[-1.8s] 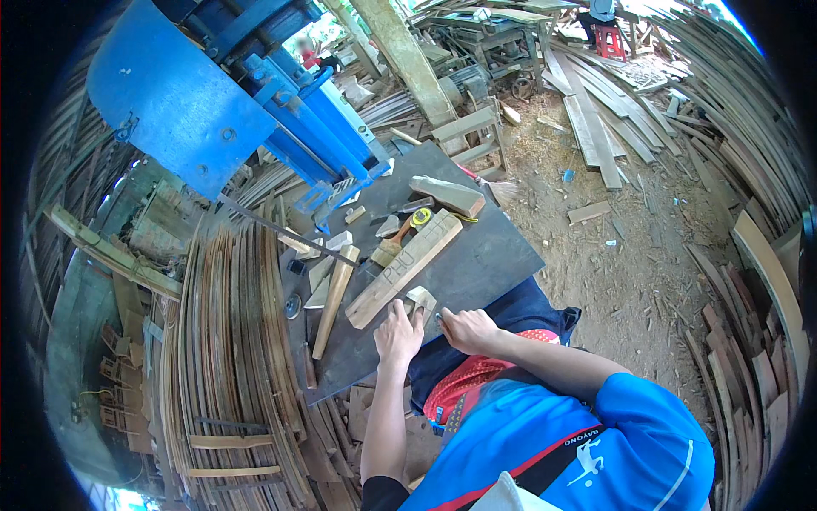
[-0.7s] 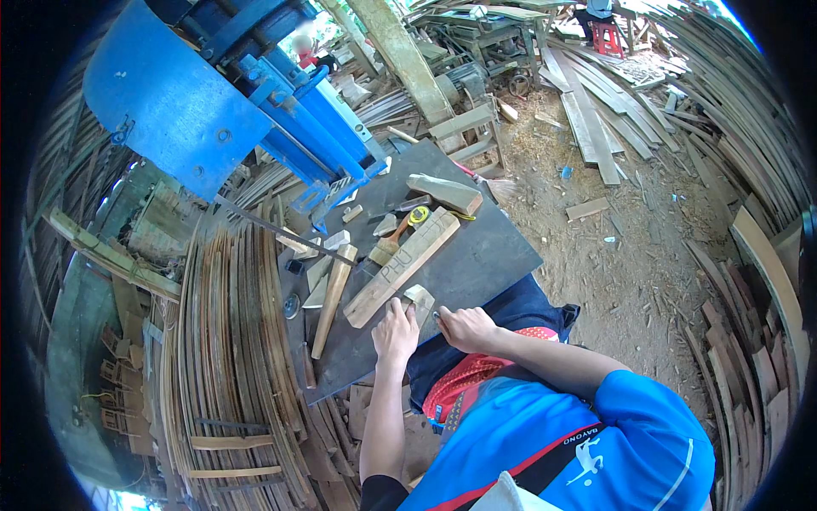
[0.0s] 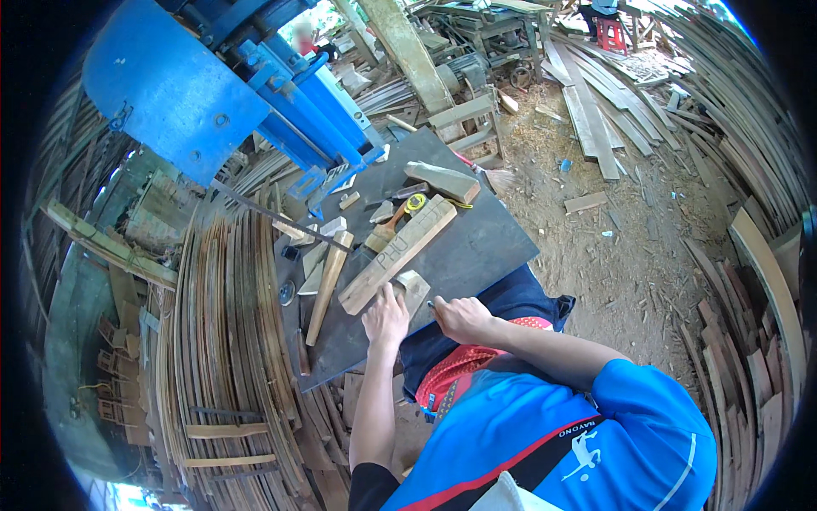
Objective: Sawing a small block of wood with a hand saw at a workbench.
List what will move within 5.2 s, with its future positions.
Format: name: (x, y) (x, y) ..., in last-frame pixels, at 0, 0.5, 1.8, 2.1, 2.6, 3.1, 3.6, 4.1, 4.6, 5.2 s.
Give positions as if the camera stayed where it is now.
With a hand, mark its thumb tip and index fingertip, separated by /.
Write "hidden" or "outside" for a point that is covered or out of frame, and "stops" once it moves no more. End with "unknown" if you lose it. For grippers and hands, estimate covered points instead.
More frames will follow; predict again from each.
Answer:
narrow-bladed hand saw: (420, 298) (435, 303) (442, 304) (426, 278) (424, 275) (425, 275) (426, 279) stops
left hand: (400, 292)/(387, 287) (409, 291)/(394, 291) (408, 289)/(394, 287) (419, 288)/(406, 283) (426, 286)/(410, 284) (428, 290)/(407, 281) (429, 291)/(404, 280) (422, 287)/(404, 283) stops
right hand: (435, 314)/(445, 310) (460, 324)/(470, 320) (469, 329)/(475, 322) (443, 295)/(455, 293) (444, 294)/(456, 292) (443, 295)/(454, 291) (439, 294)/(451, 292) stops

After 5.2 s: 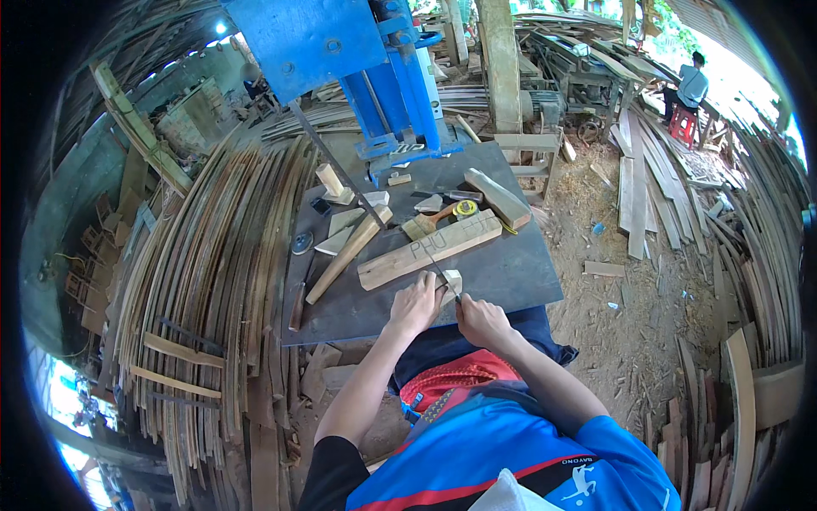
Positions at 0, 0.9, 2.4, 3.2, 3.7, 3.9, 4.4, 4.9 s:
narrow-bladed hand saw: (451, 287) (449, 287) (454, 288) (452, 299) (454, 284) (461, 284) (464, 297) (462, 298)
right hand: (458, 305)/(468, 308) (457, 307)/(467, 309) (465, 310)/(477, 313) (469, 329)/(474, 326) (464, 305)/(474, 307) (473, 309)/(485, 311) (474, 320)/(483, 321) (468, 319)/(479, 321)

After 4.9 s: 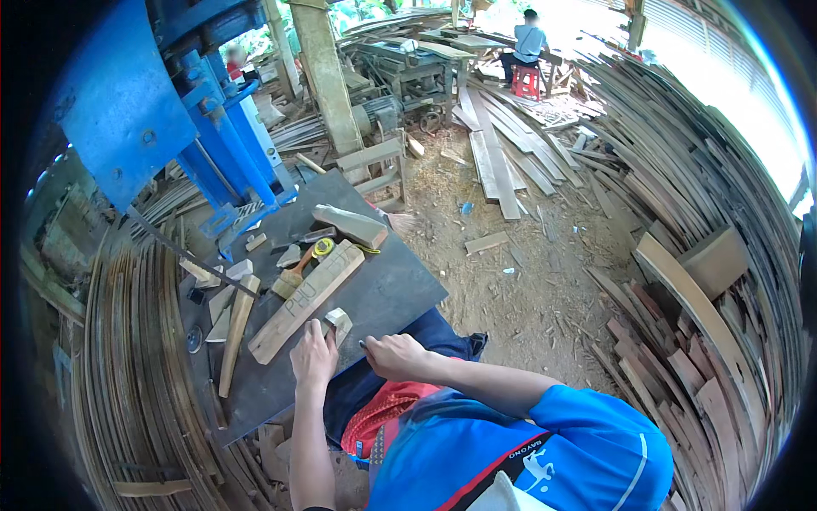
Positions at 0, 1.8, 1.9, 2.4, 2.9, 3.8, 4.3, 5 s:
narrow-bladed hand saw: (351, 336) (349, 336) (350, 335) (337, 326) (335, 317) (340, 324) (333, 321) (365, 341)
right hand: (365, 353)/(377, 350) (365, 352)/(378, 351) (365, 352)/(378, 351) (357, 347)/(366, 346) (355, 334)/(368, 336) (366, 346)/(374, 343) (355, 340)/(364, 338) (384, 358)/(394, 354)

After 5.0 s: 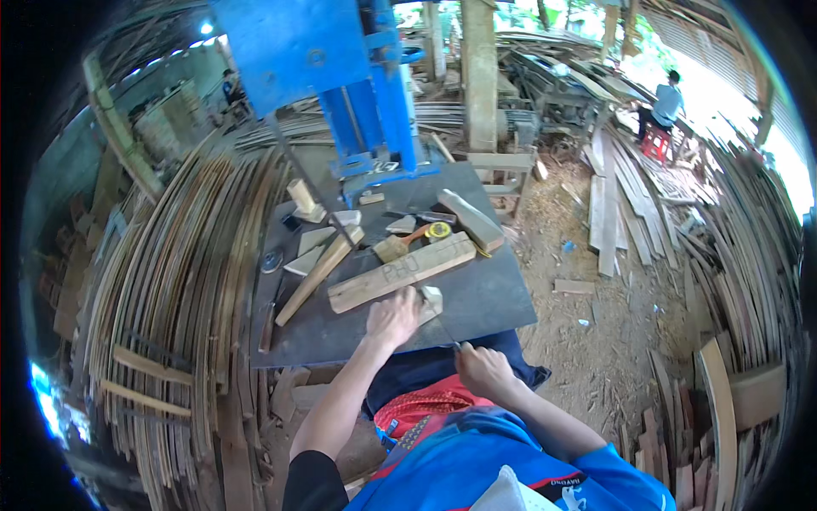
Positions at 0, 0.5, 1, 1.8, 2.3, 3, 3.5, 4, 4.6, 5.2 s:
narrow-bladed hand saw: (447, 331) (446, 320) (443, 313) (445, 321) (467, 352) (462, 331) (460, 330) (459, 331) (456, 328) (443, 313)
right hand: (457, 353)/(467, 355) (456, 344)/(468, 346) (454, 342)/(465, 343) (455, 343)/(467, 347) (482, 384)/(494, 387) (475, 358)/(488, 362) (473, 356)/(487, 362) (472, 358)/(486, 362) (470, 355)/(482, 360) (454, 337)/(467, 343)

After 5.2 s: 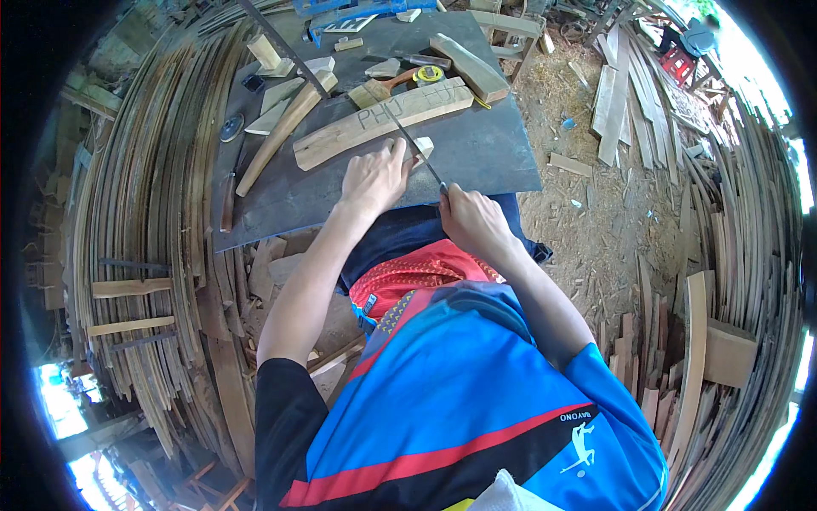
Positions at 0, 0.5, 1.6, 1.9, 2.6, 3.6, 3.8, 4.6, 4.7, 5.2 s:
narrow-bladed hand saw: (429, 167) (428, 173) (434, 173) (413, 139) (434, 177) (427, 148) (417, 149) (420, 159) (431, 183) (418, 138)
left hand: (412, 159)/(394, 147) (400, 149)/(383, 137) (406, 150)/(389, 134) (403, 141)/(387, 135) (403, 146)/(390, 130) (412, 158)/(402, 142) (410, 156)/(396, 142) (403, 135)/(387, 128) (400, 129)/(384, 124) (407, 133)/(388, 129)
right hand: (442, 196)/(457, 205) (442, 205)/(455, 213) (458, 214)/(465, 218) (428, 173)/(436, 179) (452, 214)/(461, 220) (432, 178)/(441, 187) (427, 177)/(435, 183) (426, 197)/(438, 204) (443, 217)/(453, 226) (424, 167)/(437, 178)

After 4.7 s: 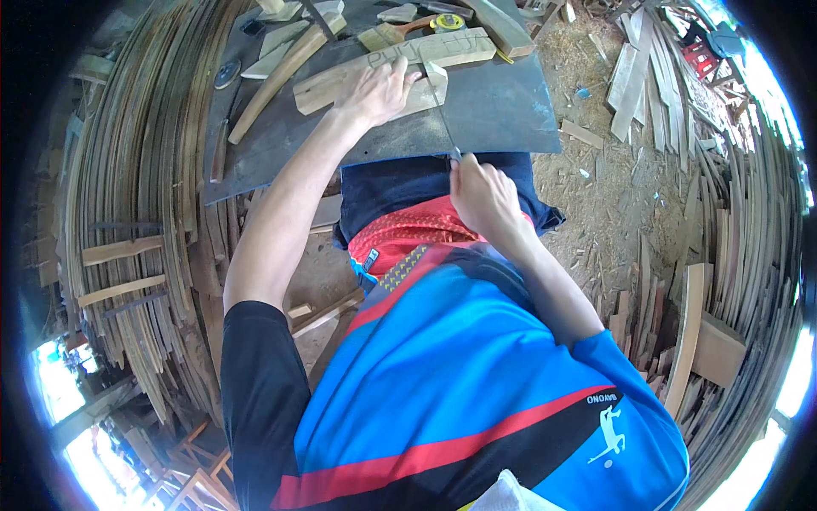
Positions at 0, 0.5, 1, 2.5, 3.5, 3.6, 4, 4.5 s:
small pale wood block: (420, 89) (429, 87) (429, 85) (427, 133) (426, 122) (428, 118) (430, 127) (429, 139)
narrow-bladed hand saw: (447, 129) (435, 81) (436, 77) (502, 155) (477, 148) (468, 145) (475, 140) (482, 156)
left hand: (416, 71)/(397, 65) (424, 75)/(403, 70) (424, 74)/(405, 71) (420, 158)/(420, 131) (433, 137)/(421, 116) (432, 133)/(419, 115) (429, 143)/(417, 126) (431, 171)/(425, 150)
right hand: (458, 166)/(467, 177) (440, 112)/(453, 125) (446, 114)/(451, 121) (503, 200)/(520, 210) (480, 195)/(497, 199) (472, 194)/(490, 198) (472, 187)/(490, 190) (477, 197)/(494, 203)

